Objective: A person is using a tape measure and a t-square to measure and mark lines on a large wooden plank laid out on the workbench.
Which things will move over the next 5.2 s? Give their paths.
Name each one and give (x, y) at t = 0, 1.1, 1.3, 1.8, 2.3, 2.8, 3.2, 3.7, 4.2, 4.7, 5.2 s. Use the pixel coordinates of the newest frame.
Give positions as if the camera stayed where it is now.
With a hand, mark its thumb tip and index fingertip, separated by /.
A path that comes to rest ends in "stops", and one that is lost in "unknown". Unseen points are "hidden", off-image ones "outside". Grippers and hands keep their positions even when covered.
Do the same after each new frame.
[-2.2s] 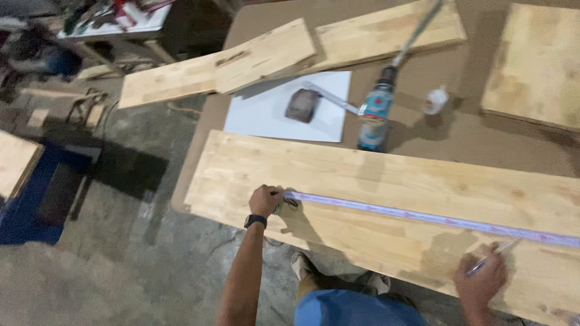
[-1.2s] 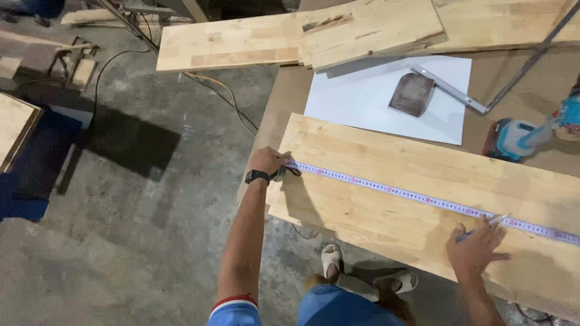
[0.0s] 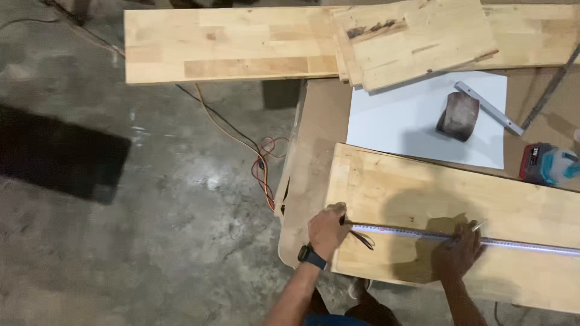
green tape measure: (344, 224) (326, 212) (338, 207) (365, 215) (389, 219) (403, 223) (409, 226) (407, 227) (405, 229) (402, 228) (399, 227)
blue pen: (466, 232) (462, 237) (468, 238) (557, 237) outside outside outside outside outside outside outside
left hand: (350, 223)/(345, 215) (338, 201)/(330, 199) (343, 194)/(331, 192) (342, 201)/(341, 214) (338, 193)/(330, 196) (342, 194)/(348, 203) (344, 195)/(351, 206) (347, 195)/(352, 210) (342, 192)/(345, 203) (343, 196)/(348, 208) (336, 193)/(338, 207)
right hand: (457, 238)/(460, 224) (450, 242)/(467, 224) (457, 237)/(476, 221) (533, 239)/(560, 228) (570, 251)/outside (566, 249)/outside (570, 250)/outside stops

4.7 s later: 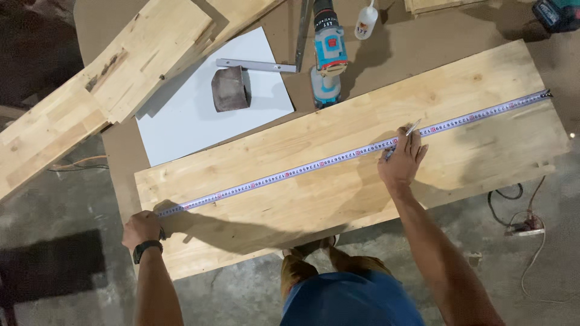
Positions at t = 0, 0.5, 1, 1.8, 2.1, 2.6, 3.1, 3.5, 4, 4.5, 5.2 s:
left hand: (144, 216)/(157, 222) (143, 216)/(153, 225) (146, 216)/(155, 219) (146, 217)/(153, 223) (145, 218)/(154, 227) (145, 213)/(153, 227) (149, 214)/(152, 216) (148, 212)/(149, 220) (148, 213)/(155, 219) (156, 209)/(156, 218) (142, 217)/(143, 219)
right hand: (385, 152)/(399, 130) (386, 151)/(399, 131) (386, 151)/(399, 130) (387, 151)/(399, 131) (387, 151)/(403, 131) (390, 149)/(406, 131) (387, 151)/(403, 131) (389, 149)/(405, 129) (388, 149)/(407, 127) (402, 143)/(406, 138) (385, 148)/(393, 152)

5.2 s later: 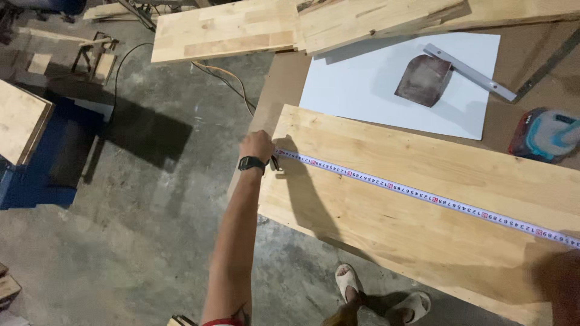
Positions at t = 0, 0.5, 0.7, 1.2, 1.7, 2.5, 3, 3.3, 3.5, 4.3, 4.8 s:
green tape measure: (271, 156) (273, 157) (273, 159) (274, 157) (272, 156) (397, 203) (402, 213) (398, 212) (392, 209) stops
blue pen: hidden hidden hidden hidden hidden outside outside outside (572, 232) (560, 228) (561, 229)
left hand: (268, 143)/(265, 145) (265, 143)/(267, 150) (267, 143)/(267, 150) (267, 142)/(268, 151) (275, 164)/(272, 155) (403, 189)/(396, 187) (398, 194)/(393, 190) (392, 192)/(389, 190) stops
right hand: (538, 239)/(549, 250) (545, 262)/(561, 264) (555, 272)/(553, 276) (556, 262)/(574, 257) outside outside outside outside (533, 222)/(532, 219) (524, 221)/(523, 223) (525, 221)/(524, 223)

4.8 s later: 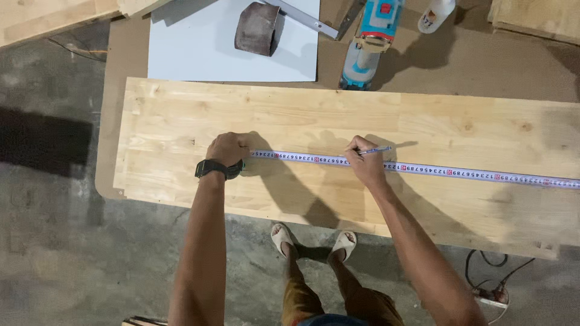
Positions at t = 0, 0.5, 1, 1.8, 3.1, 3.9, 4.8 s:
green tape measure: (240, 164) (241, 164) (243, 162) (361, 274) (393, 162) (388, 164) (361, 204)
blue pen: (372, 150) (380, 145) (442, 262) (376, 271) (391, 162) (384, 165) (356, 217)
left hand: (244, 148)/(240, 152) (244, 148)/(240, 152) (246, 151)/(243, 153) (349, 277)/(347, 289) (187, 142)/(166, 139) (187, 148)/(183, 136) (335, 199)/(341, 195)
right hand: (348, 150)/(347, 152) (352, 144)/(350, 146) (438, 236)/(443, 225) (358, 289)/(354, 265) (387, 168)/(383, 150) (378, 161)/(386, 161) (356, 205)/(365, 188)

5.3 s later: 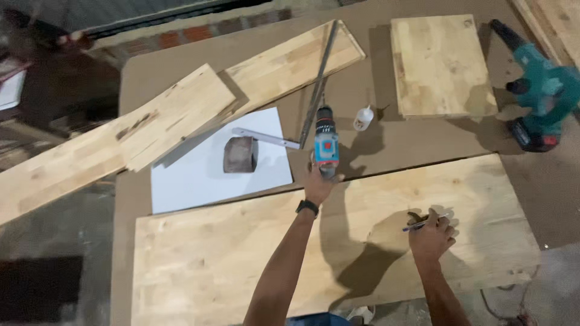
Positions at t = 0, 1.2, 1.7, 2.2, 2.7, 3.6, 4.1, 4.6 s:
blue pen: (419, 225) (429, 229) (425, 225) (443, 232) (413, 272) outside hidden hidden
metal L-shaped square: (300, 146) (300, 146) (284, 132) (25, 153) (297, 212) (319, 201) (317, 199) (315, 198)
blue cordless drill: (326, 148) (395, 141) stops
left hand: (335, 176)/(318, 162) (329, 168)/(330, 143) (269, 146)/(270, 137) (9, 200)/(29, 206) (274, 209)/(275, 204) (302, 188)/(301, 185) (309, 189)/(296, 184) (305, 190)/(300, 179)
right hand: (407, 218)/(432, 213) (430, 226)/(430, 218) (424, 209)/(429, 214) (445, 223)/(443, 228) outside outside (341, 307)/(342, 297) (335, 302)/(336, 296)

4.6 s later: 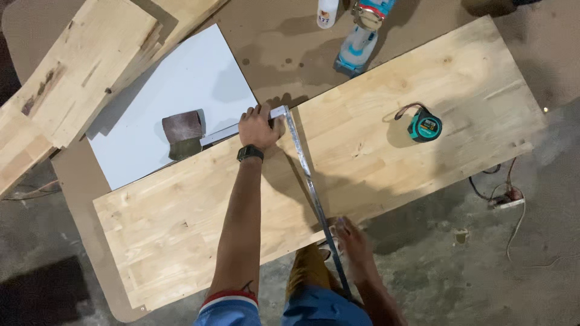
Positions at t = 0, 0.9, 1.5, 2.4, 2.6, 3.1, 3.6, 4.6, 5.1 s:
blue pen: hidden (345, 265) (351, 269) (331, 121) (327, 114) (324, 112) (312, 111) (312, 116) (327, 154)
right hand: (339, 226)/(338, 220) (344, 262)/(353, 233) (341, 262)/(353, 232) (315, 117)/(314, 116) (312, 111)/(309, 108) (306, 111)/(305, 110) (301, 110)/(299, 109) (303, 124)/(307, 124) (314, 151)/(318, 151)

